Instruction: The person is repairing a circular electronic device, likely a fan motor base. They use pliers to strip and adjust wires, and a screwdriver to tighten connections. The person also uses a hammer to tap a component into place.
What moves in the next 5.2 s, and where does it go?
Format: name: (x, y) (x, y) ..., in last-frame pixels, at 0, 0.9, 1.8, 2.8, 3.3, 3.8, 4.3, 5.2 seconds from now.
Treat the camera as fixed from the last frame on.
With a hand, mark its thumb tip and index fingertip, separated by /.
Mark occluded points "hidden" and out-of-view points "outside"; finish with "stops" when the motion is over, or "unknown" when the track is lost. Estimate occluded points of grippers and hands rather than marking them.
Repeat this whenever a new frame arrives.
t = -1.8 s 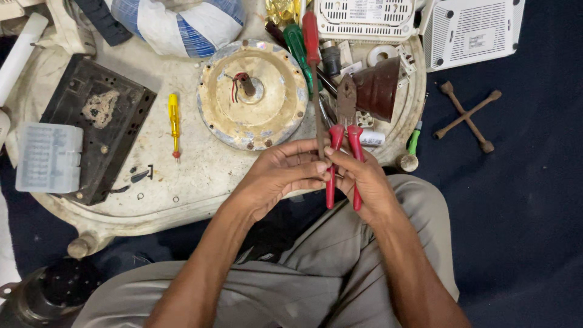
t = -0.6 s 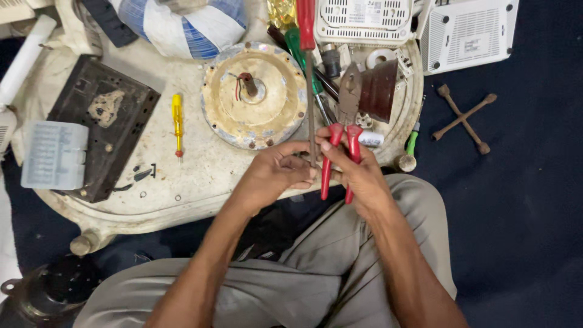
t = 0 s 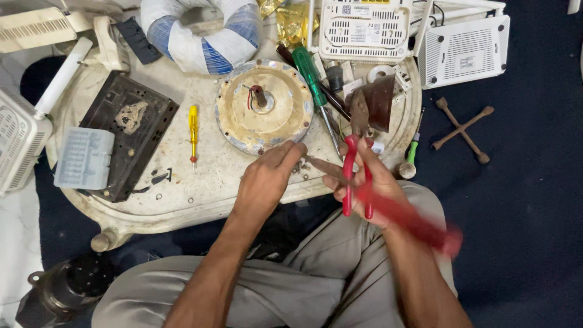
red-handled pliers: (359, 146) (326, 164) (325, 173) (337, 163) (340, 154) (345, 120) (299, 89) (284, 86)
red-handled file: (373, 196) (315, 243) (326, 250) (338, 229) (339, 220) (330, 199) (298, 175) (295, 164)
round cream fan motor: (265, 107) (265, 107) (265, 107) (266, 109) (268, 117) (269, 111) (236, 113) (226, 120)
left hand: (287, 163)/(301, 144) (301, 166)/(289, 145) (301, 163)/(300, 160) (267, 104)/(257, 92) (245, 108)/(245, 109) (228, 125)/(236, 120) (220, 155)/(231, 140) (236, 141)/(215, 102)
right hand: (366, 144)/(346, 142) (307, 188)/(308, 180) (305, 188)/(307, 187) (321, 175)/(319, 169) (331, 158)/(320, 156) (324, 135)/(316, 121) (280, 112)/(279, 92) (269, 110)/(266, 95)

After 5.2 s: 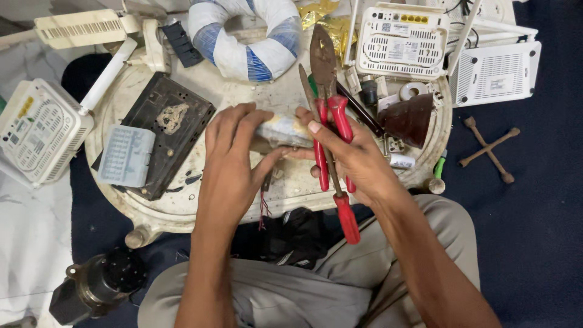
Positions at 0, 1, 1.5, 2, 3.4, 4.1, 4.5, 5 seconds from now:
red-handled pliers: (329, 103) (352, 131) (344, 128) (354, 122) (360, 109) (387, 126) (360, 123) (341, 132)
red-handled file: (334, 178) (344, 207) (333, 199) (321, 168) (265, 142) (251, 143) (270, 143) (278, 140)
round cream fan motor: (276, 132) (282, 133) (274, 127) (275, 121) (275, 115) (279, 116) (275, 117) (272, 112)
left hand: (280, 152)/(266, 115) (286, 150)/(271, 113) (301, 182)/(305, 134) (320, 195)/(313, 131) (284, 140)/(291, 127) (271, 129)/(273, 131) (297, 137)/(286, 114) (298, 127)/(270, 90)
right hand: (315, 125)/(308, 110) (349, 135)/(331, 133) (341, 128)/(324, 129) (356, 113)/(348, 113) (325, 134)/(341, 102) (354, 145)/(367, 130) (343, 144)/(358, 127) (316, 164)/(326, 138)

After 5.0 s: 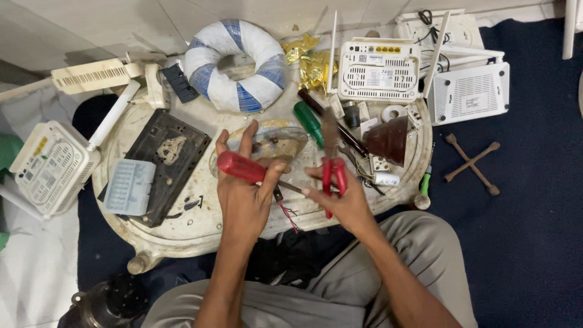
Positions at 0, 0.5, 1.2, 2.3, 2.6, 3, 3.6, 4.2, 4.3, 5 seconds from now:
red-handled pliers: (332, 162) (336, 169) (356, 155) (352, 151) (351, 151) (351, 151) (357, 152) (387, 134) (379, 129) (340, 118)
red-handled file: (266, 175) (302, 156) (316, 135) (309, 141) stops
green-handled screwdriver: (320, 138) (320, 138) (320, 138) (320, 138) (320, 138) (324, 145) (332, 149) (364, 110) (358, 103) (315, 83)
round cream fan motor: (264, 148) (259, 148) (267, 150) (267, 151) (266, 151) (268, 153) (268, 154) (272, 159) (274, 160) (263, 156)
left hand: (286, 162)/(260, 130) (274, 157)/(272, 155) (278, 172)/(280, 150) (279, 167)/(273, 149) (281, 167)/(268, 148) (277, 164)/(265, 145) (280, 164)/(260, 144) (286, 173)/(269, 154) (289, 176)/(273, 156) (276, 166)/(267, 151)
right hand: (309, 193)/(318, 168) (317, 195)/(319, 179) (340, 177)/(348, 164) (348, 173)/(358, 157) (341, 178)/(354, 159) (336, 181)/(350, 161) (340, 175)/(341, 160) (345, 157)/(356, 140) (337, 151)/(349, 135) (302, 142)/(310, 128)

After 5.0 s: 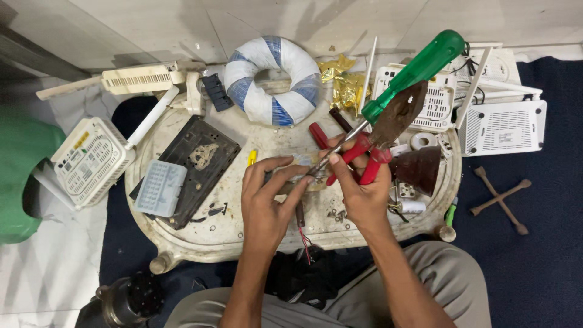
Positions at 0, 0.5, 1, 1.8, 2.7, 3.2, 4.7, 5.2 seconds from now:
red-handled pliers: (375, 141) (372, 137) (373, 135) (376, 136) (331, 156) (314, 145) (336, 137) (328, 130)
green-handled screwdriver: (372, 112) (371, 103) (373, 100) (378, 103) (360, 123) (360, 120) (368, 115) (370, 108)
left hand: (308, 182)/(301, 167) (293, 169)/(296, 157) (285, 169)/(295, 157) (294, 175)/(300, 155) (296, 169)/(294, 154) (288, 167)/(294, 151) stops
right hand: (335, 160)/(343, 147) (331, 149)/(341, 135) (332, 147)/(343, 131) (336, 147)/(345, 133) (318, 154)/(326, 134) (320, 159)/(322, 132) (326, 152)/(334, 131) (327, 146)/(335, 123)

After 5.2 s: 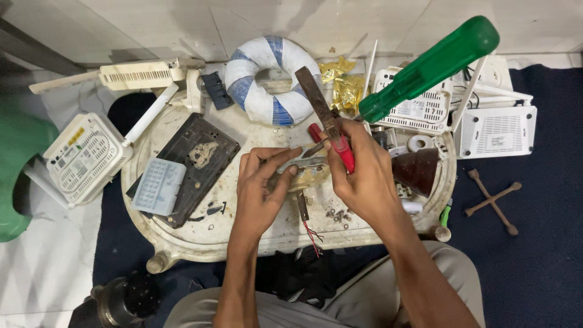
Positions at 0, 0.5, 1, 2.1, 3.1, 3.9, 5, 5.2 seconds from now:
red-handled pliers: (332, 129) (323, 125) (317, 126) (283, 155) (281, 170) (308, 189) (398, 175) (372, 188)
green-handled screwdriver: (373, 108) (369, 107) (367, 107) (316, 121) (310, 125) (309, 127) (291, 147) (295, 170)
round cream fan motor: (295, 169) (293, 171) (291, 171) (304, 175) outside stops
left hand: (293, 170)/(298, 150) (293, 169)/(296, 148) (292, 170)/(296, 148) (294, 167)/(292, 160) (212, 174)/(206, 138) (339, 145)/(307, 99) (310, 157)/(286, 127) (299, 166)/(280, 145)
right hand: (330, 146)/(338, 123) (327, 143)/(333, 120) (328, 151)/(330, 121) (320, 170)/(306, 140) (321, 183)/(306, 156) (332, 201)/(321, 173) (391, 200)/(393, 180) (364, 207)/(370, 196)

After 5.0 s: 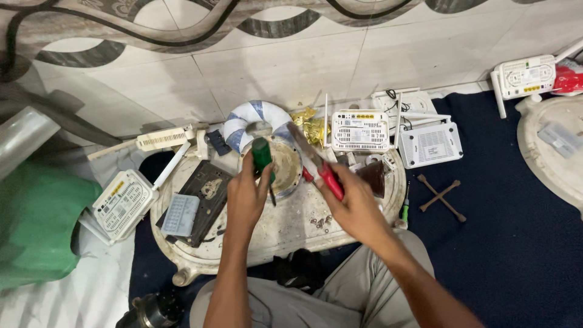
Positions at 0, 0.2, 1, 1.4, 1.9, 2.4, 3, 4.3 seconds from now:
red-handled pliers: (321, 166) (323, 190) (337, 195) (335, 192) stops
green-handled screwdriver: (267, 171) (273, 191) (321, 181) stops
round cream fan motor: (276, 169) (276, 169) (276, 169) (275, 120) (275, 148) (281, 162) (274, 168) (277, 183)
left hand: (271, 166)/(255, 149) (267, 176)/(256, 166) (276, 183)/(257, 169) (269, 169)/(264, 158) (277, 181)/(272, 173) (281, 191)/(278, 174) (282, 186)/(274, 168) (289, 212)/(288, 209)
right hand: (321, 184)/(325, 174) (320, 206)/(326, 199) (335, 206)/(341, 194) (336, 207)/(345, 194) (331, 205)/(343, 187) (315, 207)/(318, 189) (319, 217)/(324, 208) (318, 221)/(318, 213)

